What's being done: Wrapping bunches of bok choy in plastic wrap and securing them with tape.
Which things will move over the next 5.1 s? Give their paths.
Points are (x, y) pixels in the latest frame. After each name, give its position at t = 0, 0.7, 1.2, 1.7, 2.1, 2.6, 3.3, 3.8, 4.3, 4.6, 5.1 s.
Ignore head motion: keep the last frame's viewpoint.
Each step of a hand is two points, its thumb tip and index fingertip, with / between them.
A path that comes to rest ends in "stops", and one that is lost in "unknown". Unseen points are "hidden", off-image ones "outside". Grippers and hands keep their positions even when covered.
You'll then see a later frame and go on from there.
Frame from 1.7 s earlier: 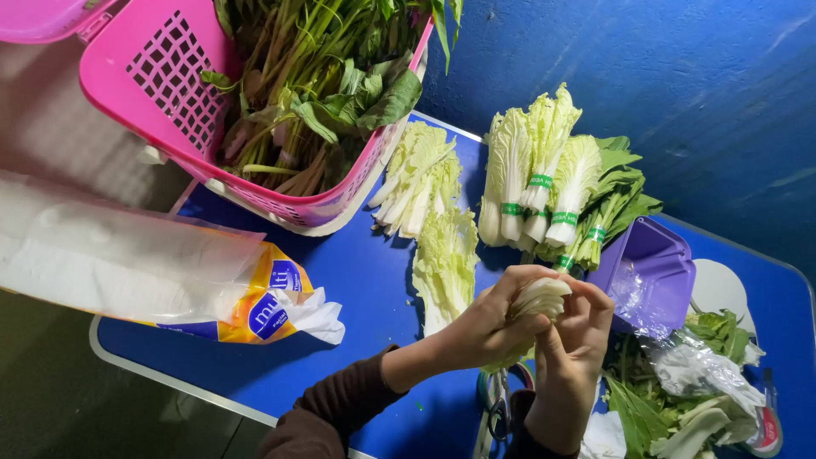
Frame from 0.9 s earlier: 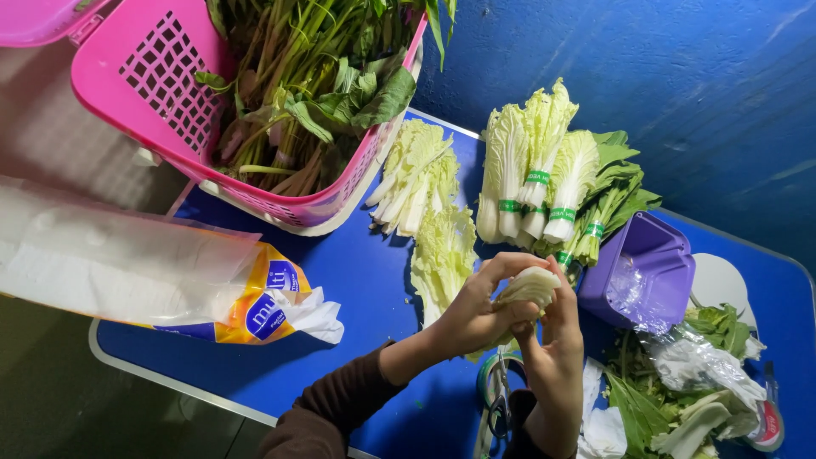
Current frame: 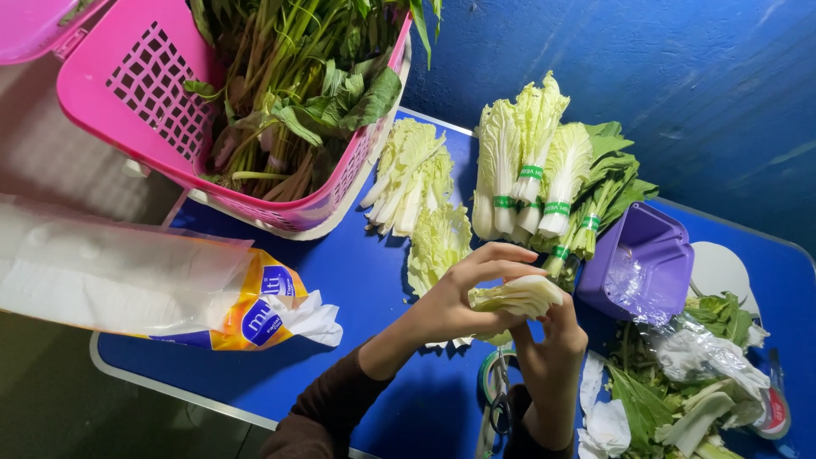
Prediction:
napa cabbage leaf bunch: (516, 300) (501, 274) (502, 272) (507, 309) (516, 336) (503, 298) (485, 298) (438, 259) (367, 247) (345, 247) (360, 256)
clear plastic wrap strip: (702, 351) (702, 351) (718, 352) (611, 283) (591, 291) (550, 233) (566, 249) (527, 248) (390, 172) (344, 179) (350, 189)
loose stack of napa cabbage leaves: (439, 255) (439, 255) (439, 255) (439, 255) (439, 255) (439, 255) (439, 255) (439, 255) (439, 255) (427, 270) (432, 273)
left hand: (524, 315)/(541, 276) (512, 290)/(520, 255) (513, 285)/(523, 254) (515, 331)/(539, 299) (512, 353)/(550, 326) (514, 292)/(531, 250) (498, 301)/(516, 264) (448, 266)/(453, 225) (374, 255)/(368, 208) (350, 261)/(344, 209) (377, 267)/(373, 219)
right hand: (509, 311)/(535, 287) (562, 310)/(586, 267) (665, 320)/(701, 311) (642, 328)/(658, 317) (623, 326)/(624, 292) (585, 322)/(632, 256) (618, 307)/(617, 287) (628, 316)/(631, 270) (444, 292)/(463, 260) (430, 292)/(465, 256) (428, 307)/(461, 282)

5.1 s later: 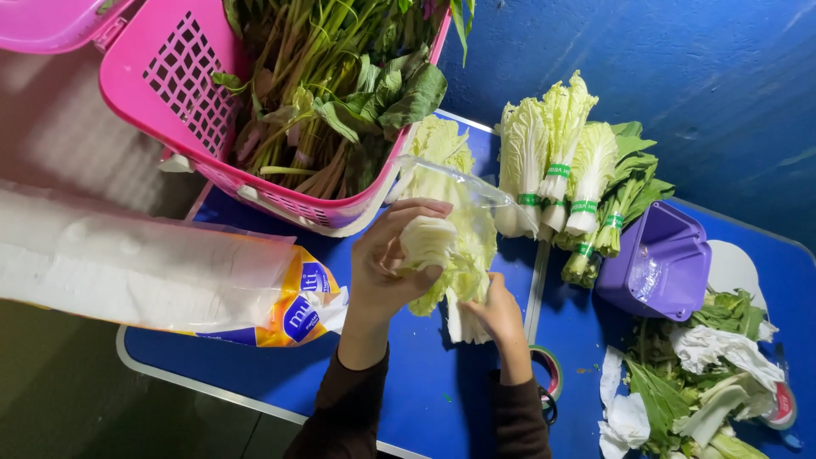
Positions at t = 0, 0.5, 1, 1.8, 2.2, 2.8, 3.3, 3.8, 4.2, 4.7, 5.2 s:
napa cabbage leaf bunch: (431, 255) (432, 254) (414, 254) (447, 266) (490, 349) (461, 333) (459, 330) (472, 326) (470, 321) stops
clear plastic wrap strip: (453, 191) (456, 187) (445, 164) (478, 206) (551, 279) (571, 312) (573, 309) (542, 300) (531, 300) stops
loose stack of napa cabbage leaves: (469, 270) (461, 272) (515, 114) (448, 166) stops
left hand: (451, 266)/(442, 219) (450, 260)/(441, 215) (430, 258)/(415, 213) (462, 277)/(458, 230) (520, 310)/(530, 300) (485, 296)/(470, 260) (476, 279)/(471, 267) (498, 362)/(478, 295) (476, 363)/(479, 304) (473, 339)/(475, 304) (495, 341)/(475, 311)
right hand: (455, 303)/(486, 278) (455, 300)/(478, 276) (471, 166)/(533, 154) (553, 236)/(489, 240) (567, 317)/(539, 309) (602, 330)/(589, 321) (616, 334)/(607, 325) (547, 365)/(602, 364) (501, 373)/(485, 356) (496, 369)/(478, 355) (505, 371)/(484, 362)

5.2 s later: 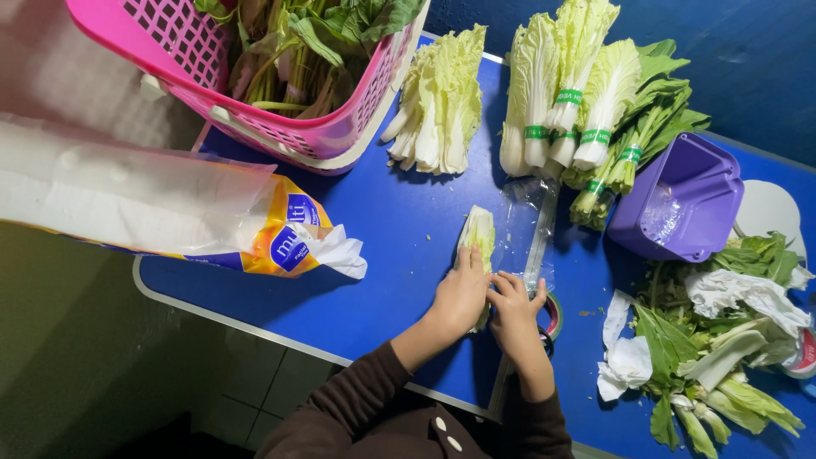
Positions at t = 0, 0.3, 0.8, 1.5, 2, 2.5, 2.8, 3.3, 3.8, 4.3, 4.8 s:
clear plastic wrap strip: (525, 233) (525, 233) (525, 233) (525, 233) (525, 233) (543, 243) (552, 271) (515, 217) (514, 211) (522, 220) (526, 209)
left hand: (491, 279)/(472, 248) (495, 282)/(476, 248) (461, 259)/(454, 227) (470, 265)/(481, 236) (475, 264)/(484, 236) (490, 243)/(476, 198) (483, 248)/(510, 218) (469, 201)/(472, 202) (475, 207)/(476, 201) (471, 206)/(472, 203) (469, 204)/(469, 199)
right hand: (500, 308)/(479, 299) (511, 285)/(493, 261) (489, 281)/(500, 252) (480, 280)/(480, 253) (526, 271)/(556, 237) (572, 274)/(574, 237) (591, 298)/(619, 251) (554, 248)/(553, 237) (557, 252)/(557, 243) (560, 248)/(563, 244) (577, 245)/(578, 242)

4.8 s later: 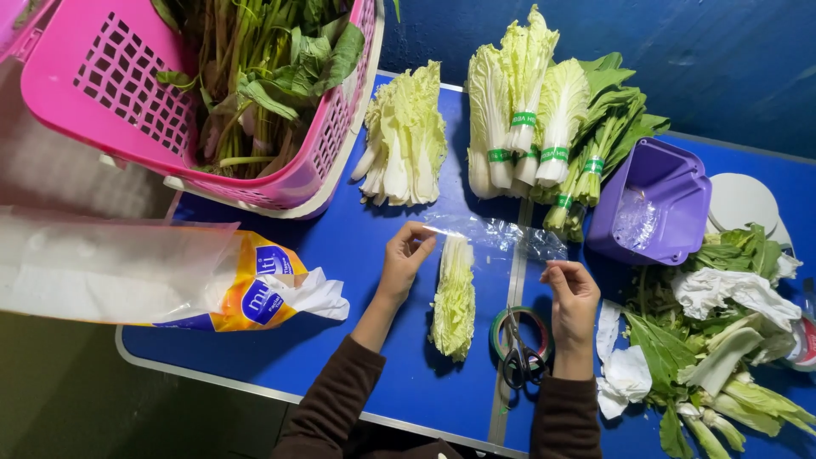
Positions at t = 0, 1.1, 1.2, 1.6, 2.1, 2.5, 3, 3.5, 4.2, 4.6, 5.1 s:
clear plastic wrap strip: (493, 236) (493, 251) (493, 251) (491, 255) (492, 248) (487, 250) (482, 257) (487, 268) (483, 256) (487, 256) (528, 265)
left hand: (436, 238)/(436, 232) (442, 241)/(434, 234) (440, 240)/(434, 233) (436, 239)/(429, 230) (442, 248)/(429, 224) (436, 241)/(434, 232) (433, 247)/(432, 236) (424, 253)/(436, 255) (446, 253)/(440, 233) (437, 244)/(436, 242) (453, 253)/(455, 256)
right hand: (550, 266)/(551, 262) (562, 265)/(564, 265) (556, 264)/(564, 262) (550, 264)/(561, 257) (556, 268)/(565, 246) (542, 271)/(543, 262) (549, 271)/(547, 265) (593, 278)/(553, 280) (537, 269)/(543, 260) (542, 266)/(544, 261) (525, 293)/(522, 247)

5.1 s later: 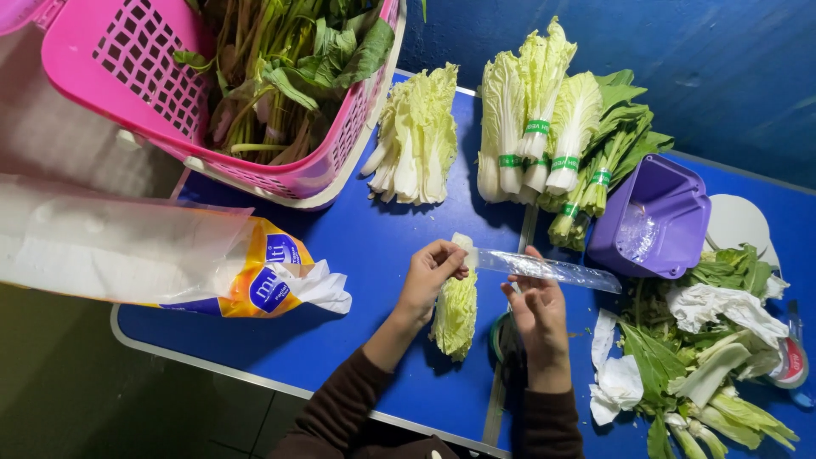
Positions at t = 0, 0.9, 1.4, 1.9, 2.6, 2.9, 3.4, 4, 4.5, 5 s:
napa cabbage leaf bunch: (455, 303) (455, 303) (455, 303) (455, 303) (455, 303) (455, 303) (459, 299) (473, 299) (472, 299) (466, 296)
clear plastic wrap strip: (535, 268) (563, 300) (530, 286) (489, 261) (481, 259) (482, 261) (485, 263) (492, 264) (495, 266) (481, 260)
left hand: (463, 252)/(464, 255) (489, 293)/(489, 296) (473, 274)/(472, 276) (441, 244)/(441, 245) (436, 251)/(437, 254) (438, 252)/(437, 253) (448, 259)/(447, 253) (470, 259)/(456, 264) (486, 262)/(462, 261) (476, 260)/(460, 267)
right hand: (534, 294)/(530, 250) (531, 285)/(524, 278) (596, 286)/(591, 284) (539, 268)/(540, 267) (533, 282)/(491, 255) (523, 284)/(474, 264) (523, 281)/(478, 270) (530, 281)/(485, 271) stops

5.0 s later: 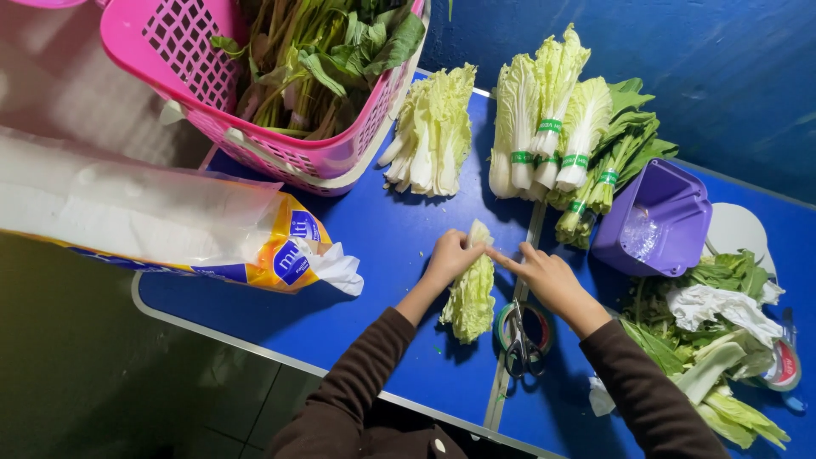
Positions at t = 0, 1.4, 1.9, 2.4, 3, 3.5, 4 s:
napa cabbage leaf bunch: (472, 284) (464, 285) (460, 290) (470, 301) (472, 296) (466, 304) (473, 300)
clear plastic wrap strip: (488, 250) (488, 250) (490, 256) (497, 269) (497, 261) (494, 269) (503, 273)
left hand: (484, 250)/(467, 257) (486, 248)/(488, 255) (487, 255)/(488, 262) (493, 271)/(495, 277) (481, 257)/(496, 258) (487, 256)/(501, 265) (494, 263)/(508, 267)
right hand: (533, 271)/(493, 254) (497, 252)/(497, 256) (503, 255)/(504, 260) (496, 266)/(493, 268) (506, 261)/(505, 267) (498, 270)/(503, 271) (498, 276)/(499, 265)

